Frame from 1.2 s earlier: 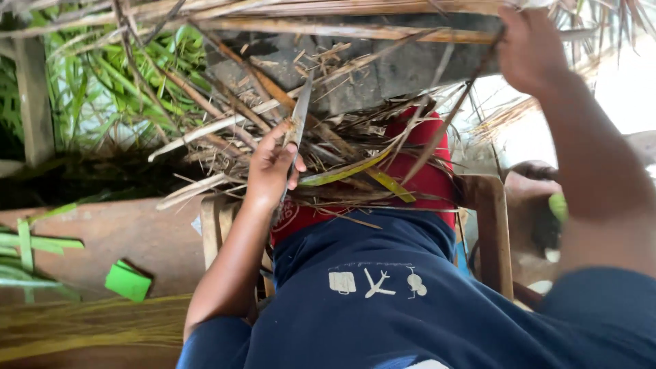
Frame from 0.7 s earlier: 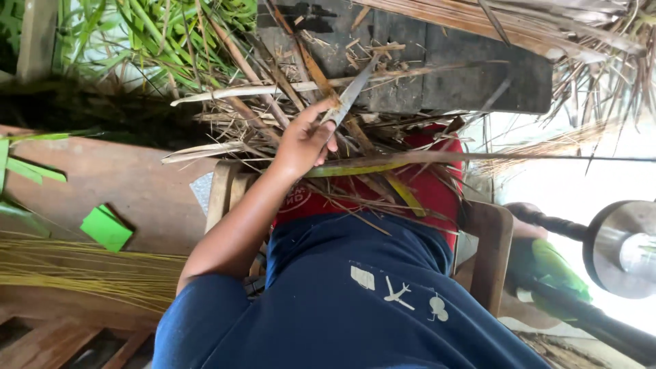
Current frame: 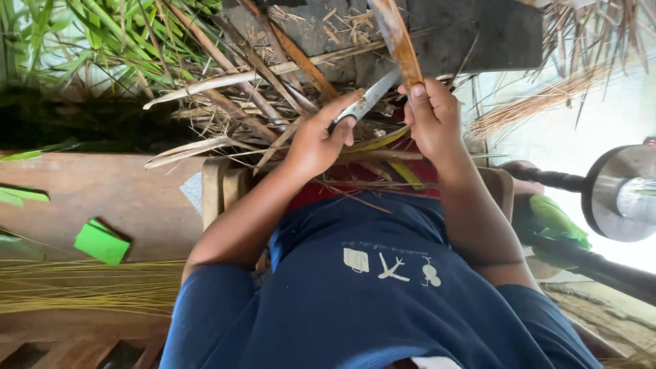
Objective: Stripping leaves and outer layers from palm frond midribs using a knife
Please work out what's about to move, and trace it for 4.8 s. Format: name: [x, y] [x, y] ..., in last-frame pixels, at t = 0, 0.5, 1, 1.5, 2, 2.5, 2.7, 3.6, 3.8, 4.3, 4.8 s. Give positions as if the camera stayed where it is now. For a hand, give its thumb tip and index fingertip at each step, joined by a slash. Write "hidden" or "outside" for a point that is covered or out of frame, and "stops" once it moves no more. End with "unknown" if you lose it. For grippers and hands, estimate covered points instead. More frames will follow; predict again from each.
knife: [363, 104] [371, 106] [371, 112] [290, 70] [234, 81] [337, 68] [330, 76] [346, 80] [344, 76] [381, 106] [380, 110]
dried brown palm leaflet with midrib: [398, 43] [406, 40] [403, 43] [342, 85] [343, 78] [412, 39] [345, 49] [585, 39] [518, 36] [413, 32] [366, 48]
left hand: [348, 118]/[357, 92] [348, 123]/[359, 98] [351, 125]/[354, 92] [294, 77]/[270, 54] [229, 59]/[222, 51] [339, 68]/[335, 38] [351, 75]/[332, 41] [332, 108]/[339, 65] [321, 103]/[332, 72] [364, 121]/[373, 74] [367, 126]/[379, 91]
right hand: [419, 84]/[402, 87] [420, 81]/[405, 90] [422, 87]/[416, 96] [430, 150]/[437, 161] [559, 187]/[537, 181] [425, 94]/[425, 92] [370, 99]/[372, 96] [538, 63]/[532, 71] [650, 99]/[649, 108] [407, 106]/[406, 97] [389, 109]/[387, 109]

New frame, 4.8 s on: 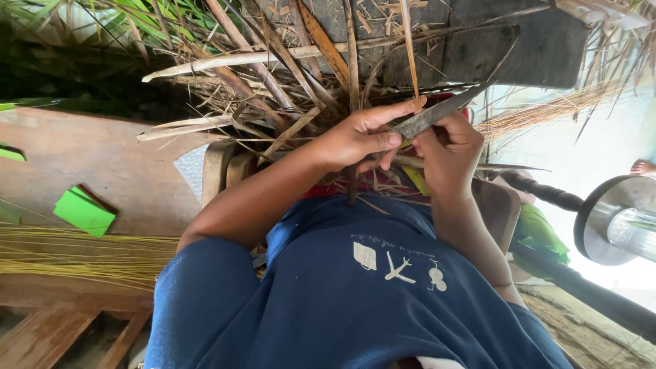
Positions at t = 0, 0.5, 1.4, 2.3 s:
knife: [415, 124] [389, 61] [313, 34] [252, 5]
dried brown palm leaflet with midrib: [410, 51] [378, 35] [379, 78] [353, 46]
left hand: [399, 140]/[418, 102] [373, 93]/[382, 54] [310, 39]/outside [256, 7]/outside
right hand: [422, 122]/[421, 122] [411, 139]/[414, 134] [485, 205]/[482, 201] [616, 231]/[607, 226]

